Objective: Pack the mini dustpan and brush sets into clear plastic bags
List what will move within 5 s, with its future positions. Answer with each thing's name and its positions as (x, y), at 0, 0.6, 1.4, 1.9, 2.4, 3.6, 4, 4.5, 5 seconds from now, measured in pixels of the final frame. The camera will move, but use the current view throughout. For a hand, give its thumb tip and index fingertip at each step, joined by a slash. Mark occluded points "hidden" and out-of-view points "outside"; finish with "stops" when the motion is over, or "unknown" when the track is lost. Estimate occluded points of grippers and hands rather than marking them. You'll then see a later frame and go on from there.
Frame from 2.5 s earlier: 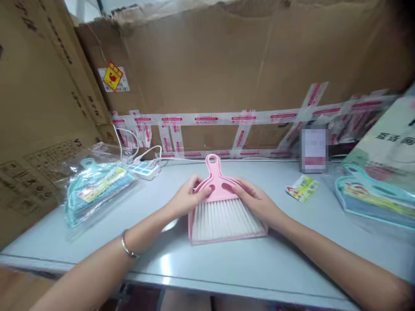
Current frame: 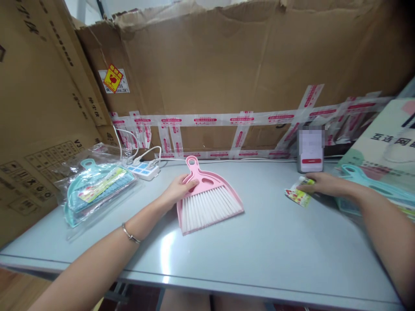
pink mini dustpan: (207, 199) (214, 198) (219, 191) (226, 189) (262, 165) (236, 203) (230, 193) (225, 190) (230, 179)
pink brush with white bristles: (205, 194) (211, 193) (217, 186) (223, 184) (259, 160) (230, 198) (227, 188) (223, 184) (225, 176)
yellow-green label card: (301, 192) (221, 203) (227, 190) (235, 186) (276, 162) (243, 192) (238, 188) (232, 195) (238, 189)
clear plastic bag: (89, 162) (89, 162) (89, 162) (88, 167) hidden (191, 169) (201, 173) (207, 173) (220, 167)
left hand: (203, 180)/(200, 181) (206, 178)/(205, 180) (213, 185)/(204, 172) (137, 164)/(131, 162) unknown
right hand: (293, 181)/(302, 182) (223, 200)/(228, 200) (227, 186)/(225, 183) (233, 186)/(232, 179) (267, 166)/(270, 154) (241, 192)/(236, 185) (237, 188)/(234, 180) (230, 194)/(229, 182) (235, 189)/(235, 176)

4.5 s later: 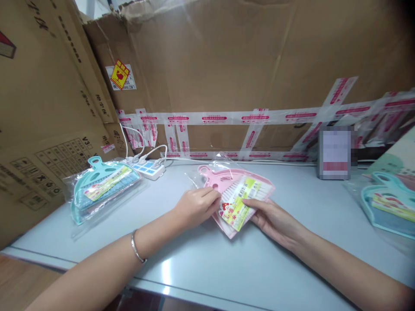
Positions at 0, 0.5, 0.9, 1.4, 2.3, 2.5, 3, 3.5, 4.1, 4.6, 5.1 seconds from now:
pink mini dustpan: (235, 195) (240, 183) (241, 184) (238, 183) (230, 183) (229, 188) (228, 192) (226, 176) (230, 175) (223, 186) (222, 176)
pink brush with white bristles: (232, 188) (235, 180) (237, 180) (234, 180) (228, 180) (227, 182) (227, 187) (226, 172) (228, 172) (219, 181) (216, 173)
yellow-green label card: (243, 202) (250, 194) (248, 193) (239, 188) (236, 187) (232, 191) (230, 193) (228, 180) (235, 182) (226, 193) (230, 184)
clear plastic bag: (217, 181) (233, 176) (237, 181) (239, 187) (232, 184) (229, 189) (230, 193) (227, 178) (232, 176) (224, 190) (223, 179)
left hand: (218, 198)/(218, 200) (227, 206)/(228, 200) (212, 179)/(220, 180) (231, 200)/(228, 194) (219, 199)/(214, 173) (217, 204)/(217, 205) (212, 199)/(209, 191) (207, 181)/(202, 186) (213, 181)/(209, 180) (205, 173)/(206, 180) (198, 170)/(199, 166)
right hand: (240, 200)/(239, 187) (246, 195)/(246, 180) (247, 194)/(248, 179) (243, 195)/(241, 186) (259, 193)/(255, 196) (253, 205)/(252, 212) (251, 199)/(253, 193) (248, 191)/(261, 176) (257, 182)/(253, 187) (252, 185)/(246, 184) (245, 189)/(244, 188)

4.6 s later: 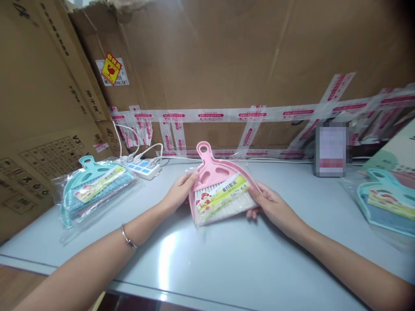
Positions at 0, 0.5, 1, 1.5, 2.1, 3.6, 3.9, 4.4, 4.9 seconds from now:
pink mini dustpan: (219, 186) (219, 176) (238, 181) (360, 116) (232, 221) (192, 184) stops
pink brush with white bristles: (216, 181) (213, 172) (232, 178) (350, 119) (231, 206) (216, 187) stops
yellow-green label card: (222, 195) (223, 186) (246, 190) (302, 194) stops
clear plastic bag: (220, 190) (219, 179) (141, 151) (139, 168) stops
teal mini dustpan: (387, 202) (387, 202) (387, 202) (387, 202) (387, 202) hidden (334, 184) (209, 176) (211, 177)
teal brush with blue bristles: (387, 197) (387, 197) (387, 197) (387, 197) (387, 197) hidden (344, 181) (203, 173) (207, 173)
yellow-green label card: (390, 203) (390, 203) (390, 203) (390, 203) (390, 203) hidden (341, 189) (211, 174) (215, 175)
clear plastic bag: (383, 208) (383, 208) (383, 208) (383, 208) (383, 208) hidden (352, 210) (210, 186) (214, 186)
left hand: (201, 173)/(202, 180) (194, 170)/(195, 165) (135, 150)/(127, 148) (183, 161)/(175, 139) (212, 203)/(212, 181) (183, 190)/(192, 187) (201, 184)/(202, 174) (185, 172)/(184, 165) (187, 176)/(184, 165)
right hand: (250, 184)/(243, 183) (242, 189)/(241, 188) (252, 191)/(260, 185) (338, 152)/(373, 150) (236, 200)/(232, 180) unknown

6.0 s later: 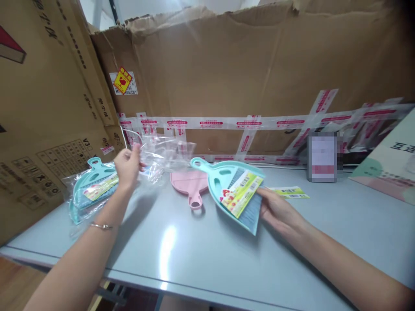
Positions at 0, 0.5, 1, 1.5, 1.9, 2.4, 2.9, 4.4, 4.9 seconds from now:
teal mini dustpan: (235, 190) (229, 189) (215, 188) (184, 178) (188, 179) (186, 164) (268, 233) (214, 211) (218, 210)
teal brush with blue bristles: (231, 185) (227, 185) (218, 187) (229, 167) (227, 176) (231, 177) (231, 177) (233, 176) (239, 175)
yellow-green label card: (241, 193) (268, 195) stops
clear plastic bag: (161, 154) (143, 157) (135, 184) stops
left hand: (142, 148)/(138, 162) (154, 152)/(135, 135) (202, 195)/(203, 174) (189, 178)/(183, 175) (203, 203)/(196, 190) (171, 169)/(174, 172) (203, 228)/(213, 227) (201, 193)/(204, 178) (204, 195)/(207, 181)

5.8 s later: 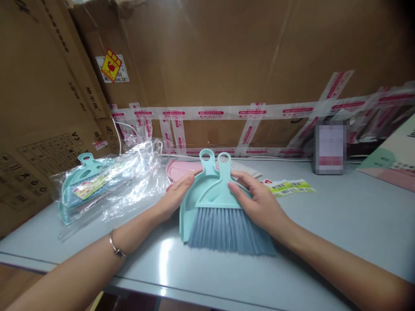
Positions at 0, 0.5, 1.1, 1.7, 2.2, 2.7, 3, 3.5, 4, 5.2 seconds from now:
teal mini dustpan: (209, 203) (216, 207) (222, 212) (224, 213) (234, 234) (234, 236) (235, 237) (217, 206) (215, 205) (213, 200)
teal brush with blue bristles: (226, 209) (234, 200) (224, 205) (220, 203) (229, 223) (230, 224) (231, 223) (213, 198) (211, 197) (211, 193)
yellow-green label card: (276, 188) (276, 188) (276, 188) (276, 188) (276, 188) (276, 188) (276, 188) (270, 191) (292, 155) (219, 205)
left hand: (196, 174)/(205, 170) (205, 184)/(211, 174) (215, 196)/(215, 181) (208, 190)/(212, 181) (220, 200)/(224, 196) (221, 203)/(226, 205) (220, 201)/(224, 203) (203, 183)/(206, 180) (202, 184)/(205, 180) (211, 198)/(201, 178)
right hand: (230, 184)/(225, 177) (239, 175)/(234, 167) (226, 181)/(225, 169) (224, 182)/(222, 185) (220, 178)/(218, 180) (219, 181)/(218, 183) (223, 175)/(225, 180) (279, 186)/(293, 187) (287, 160)/(285, 163) (224, 195)/(230, 196)

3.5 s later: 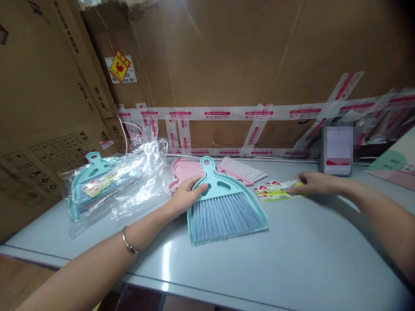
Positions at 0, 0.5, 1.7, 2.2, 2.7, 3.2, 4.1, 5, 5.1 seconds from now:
teal mini dustpan: (224, 206) (222, 205) (220, 200) (218, 191) (227, 190) (233, 186) (235, 187) (242, 176) (248, 173)
teal brush with blue bristles: (219, 198) (218, 197) (218, 193) (214, 185) (223, 184) (229, 181) (231, 182) (238, 171) (244, 168)
yellow-green label card: (276, 192) (299, 156) (227, 205) (226, 192) (234, 191) (241, 186) (243, 186) (250, 176) (257, 173)
clear plastic bag: (135, 181) (135, 181) (135, 181) (135, 181) (135, 181) (137, 176) (149, 184) (132, 148) (135, 123)
left hand: (210, 183)/(212, 180) (210, 184)/(211, 181) (218, 198)/(207, 178) (211, 188)/(198, 170) (217, 190)/(201, 169) (156, 179)/(146, 167) (169, 172)/(164, 169) (153, 147)/(158, 158) (159, 130)/(164, 144)
right hand: (285, 188)/(299, 188) (294, 161)/(291, 164) (231, 195)/(237, 196) (238, 187)/(250, 177) (231, 188)/(228, 179) (238, 184)/(238, 174) (239, 184)/(239, 172) (247, 175)/(249, 164) (252, 172)/(252, 162)

